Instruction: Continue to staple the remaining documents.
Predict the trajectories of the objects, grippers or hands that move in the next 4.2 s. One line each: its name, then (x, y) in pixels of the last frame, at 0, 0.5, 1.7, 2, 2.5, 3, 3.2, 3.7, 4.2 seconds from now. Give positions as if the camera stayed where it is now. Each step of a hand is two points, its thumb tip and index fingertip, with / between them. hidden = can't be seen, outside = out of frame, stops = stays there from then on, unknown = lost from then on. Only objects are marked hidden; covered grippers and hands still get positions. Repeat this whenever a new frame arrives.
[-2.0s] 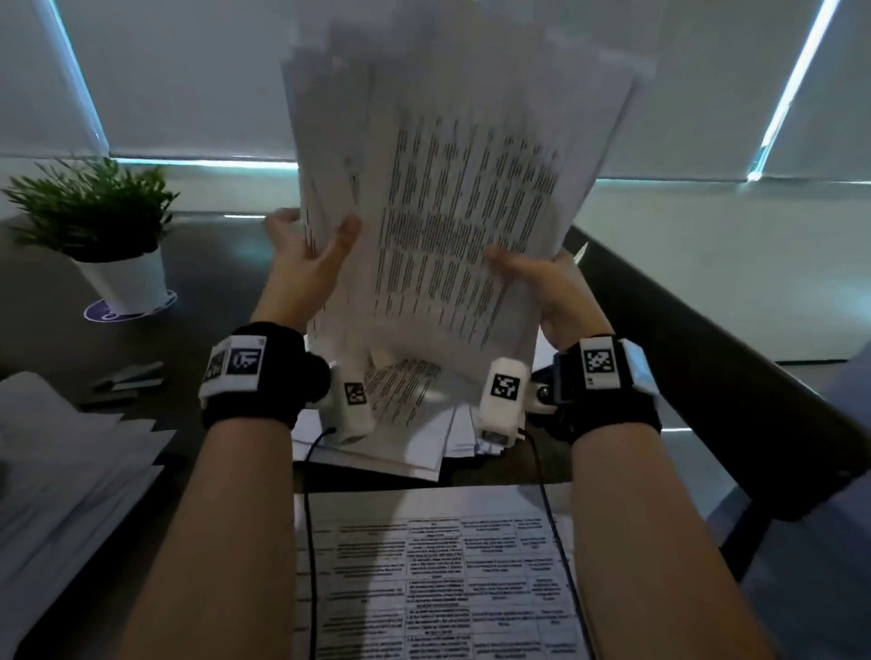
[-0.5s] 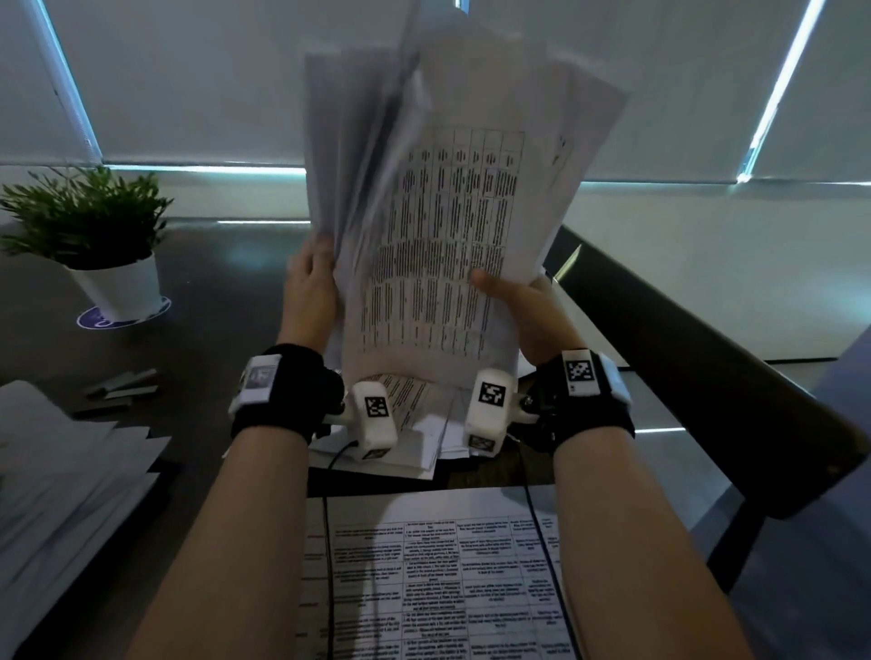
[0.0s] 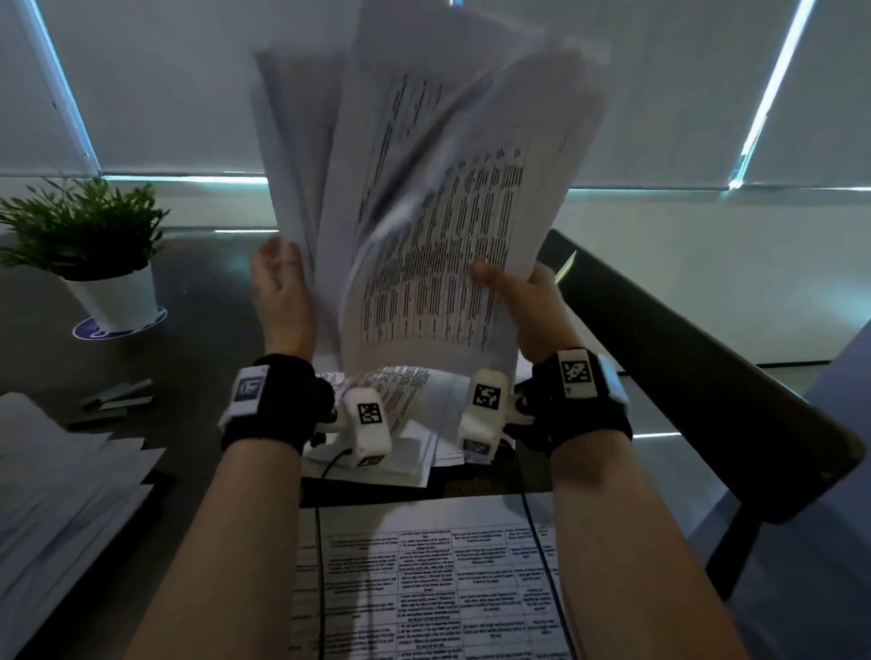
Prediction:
batch of printed sheets: (429, 211) (446, 257) (438, 208) (445, 301) (401, 229) (391, 211) (430, 223) (428, 279) (423, 258)
left hand: (278, 239)/(292, 242) (285, 220)/(364, 220) (337, 198)/(320, 200) (350, 262)/(337, 261) (324, 223)/(325, 227) (329, 272)/(315, 267) (302, 271)/(267, 246) (317, 273)/(313, 256) (291, 248)/(296, 242)
right hand: (474, 270)/(475, 262) (481, 268)/(492, 272) (490, 227)/(485, 222) (478, 272)/(477, 277) (482, 240)/(487, 243) (458, 298)/(467, 292) (513, 273)/(527, 257) (507, 248)/(506, 255) (524, 228)/(524, 236)

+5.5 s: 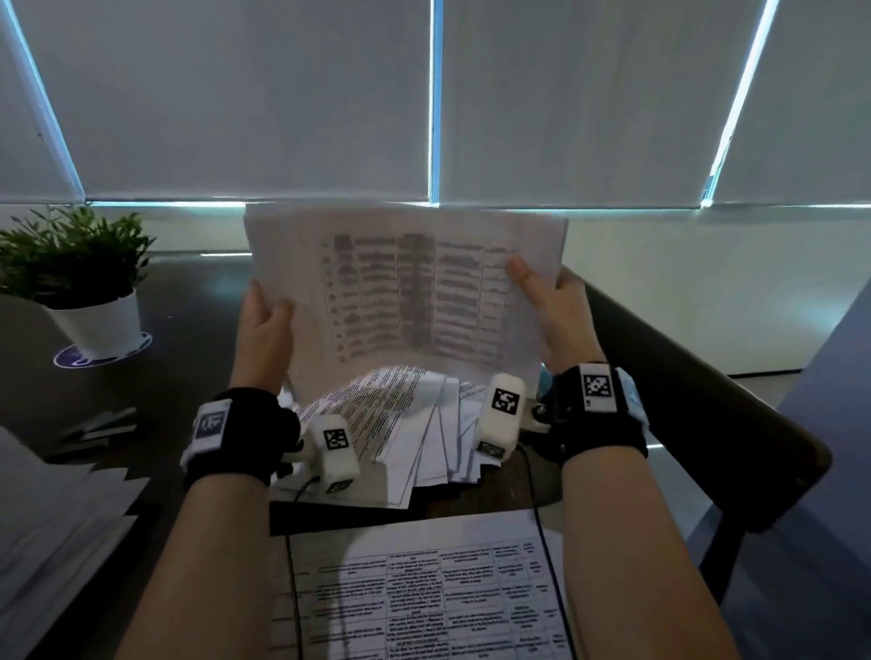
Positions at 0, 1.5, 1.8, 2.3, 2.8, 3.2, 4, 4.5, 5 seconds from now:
batch of printed sheets: (408, 293) (418, 321) (410, 308) (411, 287) (386, 322) (406, 341) (405, 343) stops
left hand: (286, 304)/(288, 281) (296, 289)/(295, 287) (300, 288)/(288, 266) (377, 314)/(378, 335) (338, 351)/(343, 330) (351, 361)/(358, 345) stops
right hand: (508, 258)/(503, 268) (508, 283)/(516, 287) (505, 275)/(511, 272) (488, 306)/(495, 292) (468, 318)/(490, 292) (488, 299)/(489, 276) (498, 290)/(492, 284) (500, 291)/(503, 278) (508, 287)/(504, 289)

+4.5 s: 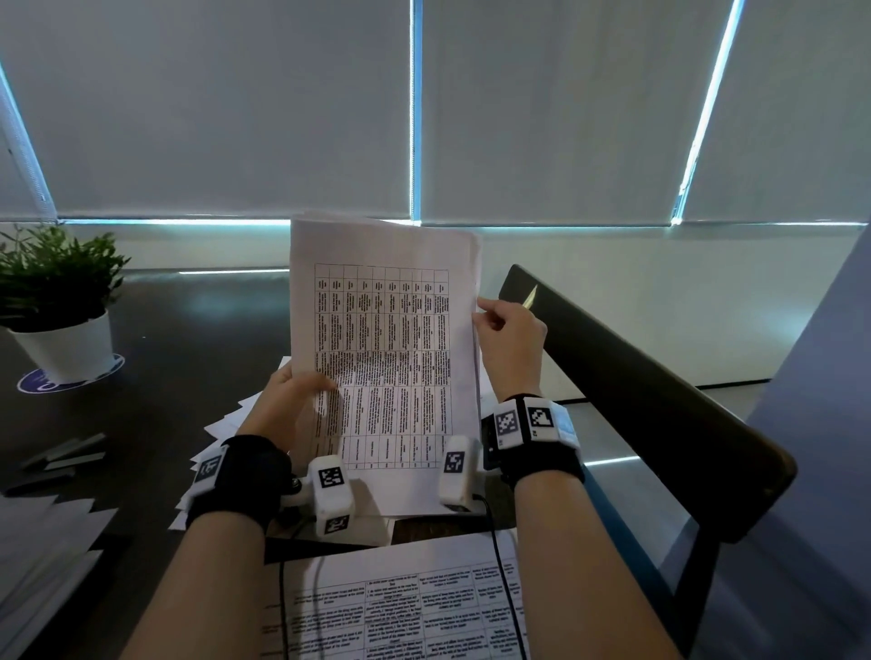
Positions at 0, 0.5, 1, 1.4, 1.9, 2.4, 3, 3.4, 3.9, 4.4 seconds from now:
batch of printed sheets: (385, 363) (388, 367) (395, 363) (394, 383) (388, 399) (375, 409) (378, 407) (329, 350) (376, 383) (396, 293)
single printed sheet: hidden hidden hidden hidden (449, 277) (508, 261) (378, 398) hidden hidden hidden
left hand: (331, 383)/(339, 362) (332, 384)/(341, 365) (328, 367)/(341, 355) (325, 383)/(341, 376) (323, 408)/(331, 400) (313, 398)/(319, 400) (325, 408)/(324, 398) (350, 367)/(345, 366) (292, 373)/(307, 375) (270, 349)/(265, 324)
right hand: (478, 309)/(481, 297) (486, 306)/(483, 308) (480, 283)/(473, 283) (447, 342)/(444, 348) (497, 324)/(487, 328) (522, 345)/(519, 348) (432, 376)/(453, 373) (447, 316)/(422, 358) (459, 396)/(459, 391) (510, 340)/(508, 316)

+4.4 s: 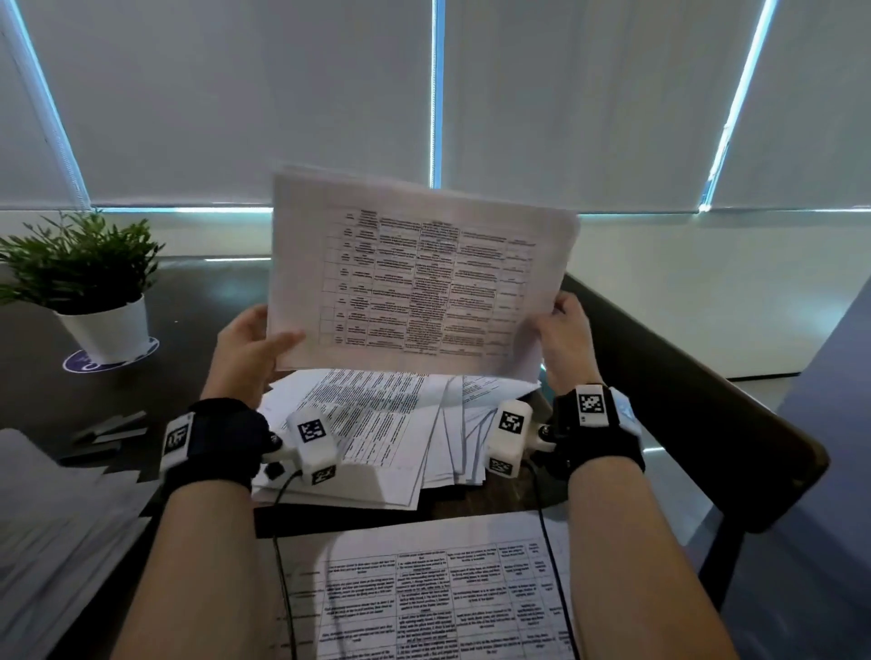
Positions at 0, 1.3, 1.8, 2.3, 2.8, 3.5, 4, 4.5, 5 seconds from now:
batch of printed sheets: (422, 279) (403, 318) (411, 328) (409, 326) (402, 329) (435, 372) (436, 639) outside (433, 597)
neat stack of printed documents: (419, 592) (419, 592) (419, 592) (419, 592) (419, 592) (419, 592) (419, 592) (419, 592) (411, 498)
left hand: (300, 333)/(295, 309) (294, 331)/(289, 314) (287, 317)/(252, 234) (295, 322)/(259, 280) (296, 358)/(300, 353) (253, 377)/(248, 383) (174, 659)/(172, 646) outside (229, 625)/(228, 546)
right hand: (535, 327)/(533, 303) (489, 305)/(497, 296) (516, 280)/(556, 216) (500, 294)/(512, 287) (475, 341)/(485, 341) (559, 357)/(560, 361) (607, 597)/(611, 562) (607, 650)/(637, 640) (609, 574)/(618, 562)

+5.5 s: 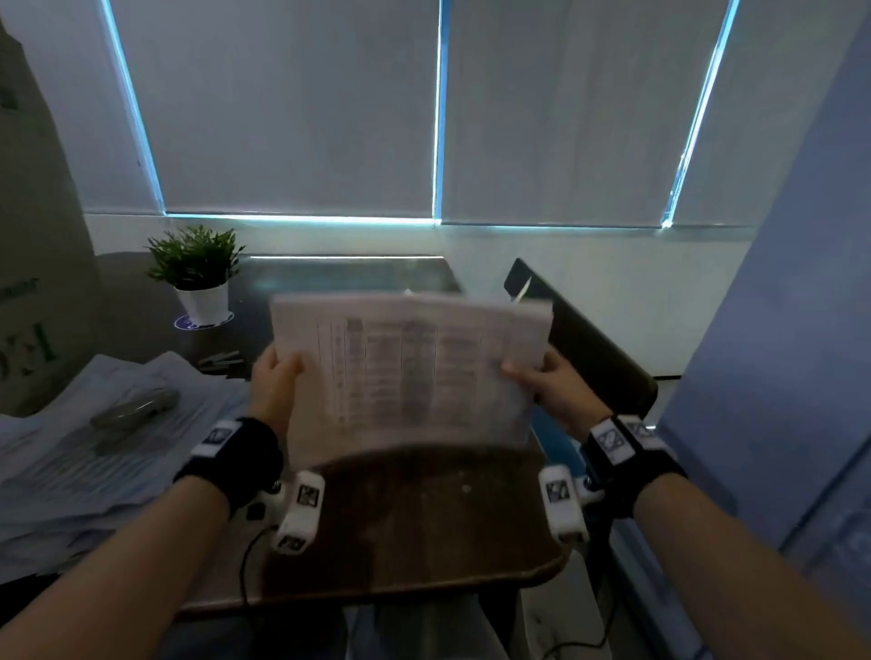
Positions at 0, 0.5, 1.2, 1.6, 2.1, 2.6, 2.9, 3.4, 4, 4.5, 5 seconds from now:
batch of printed sheets: (411, 374) (410, 375) (417, 455) (412, 474) stops
neat stack of printed documents: (411, 381) (410, 382) (417, 466) (412, 482) stops
batch of printed sheets: (387, 342) (387, 342) (387, 342) (387, 342) (385, 342) (385, 338) (392, 319) (415, 345) (423, 341) (425, 290) (435, 315)
left hand: (301, 359)/(307, 344) (301, 373)/(307, 368) (318, 449)/(304, 451) (377, 340)/(362, 336) (345, 361)/(334, 351) (353, 363)/(332, 370) (316, 322)/(297, 345) (345, 350)/(344, 352) (345, 357)/(361, 346) (369, 285)/(353, 261) (388, 269)/(386, 265)
right hand: (504, 359)/(508, 342) (490, 380)/(492, 372) (489, 444)/(510, 442) (448, 340)/(462, 349) (418, 355)/(432, 361) (409, 355)/(416, 356) (426, 345)/(431, 336) (466, 361)/(456, 351) (468, 359)/(457, 346) (465, 336)/(464, 309) (465, 306)/(466, 286)

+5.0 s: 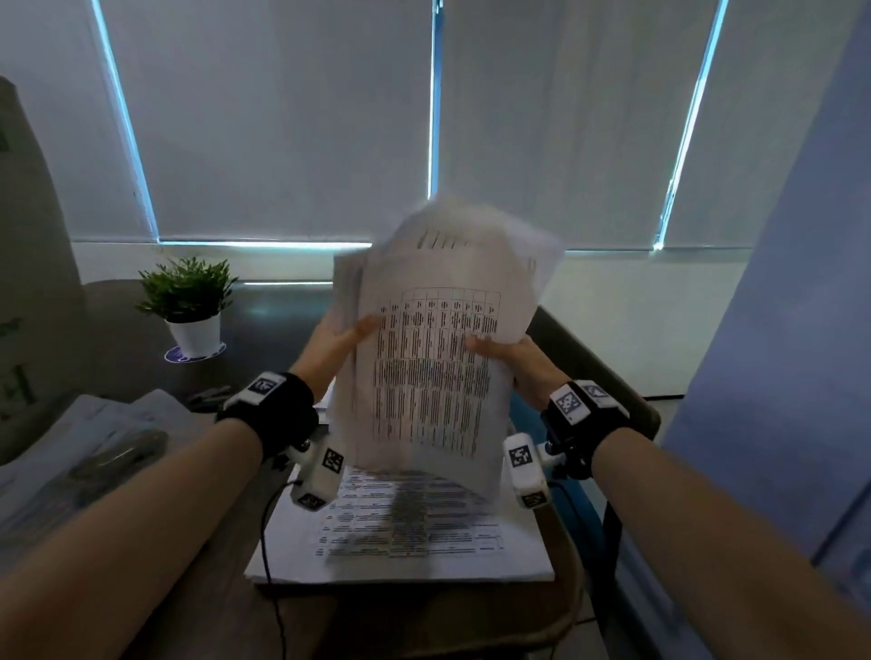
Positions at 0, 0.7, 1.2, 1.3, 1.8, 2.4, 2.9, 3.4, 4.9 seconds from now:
batch of printed sheets: (433, 361) (433, 373) (413, 298) (416, 318) (420, 403) (420, 408) (419, 405) (410, 402) (409, 401)
left hand: (384, 314)/(382, 305) (408, 363)/(400, 365) (386, 322)/(395, 326) (369, 345)/(372, 340) (303, 381)/(315, 366) (317, 393)/(326, 386) (316, 379)/(316, 362) (327, 383)/(329, 372) (363, 368)/(363, 359)
right hand: (464, 348)/(463, 324) (464, 357)/(468, 341) (476, 363)/(465, 364) (481, 369)/(474, 363) (501, 388)/(495, 375) (498, 414)/(500, 400) (496, 388)/(493, 382) (456, 336)/(463, 278) (476, 329)/(475, 335)

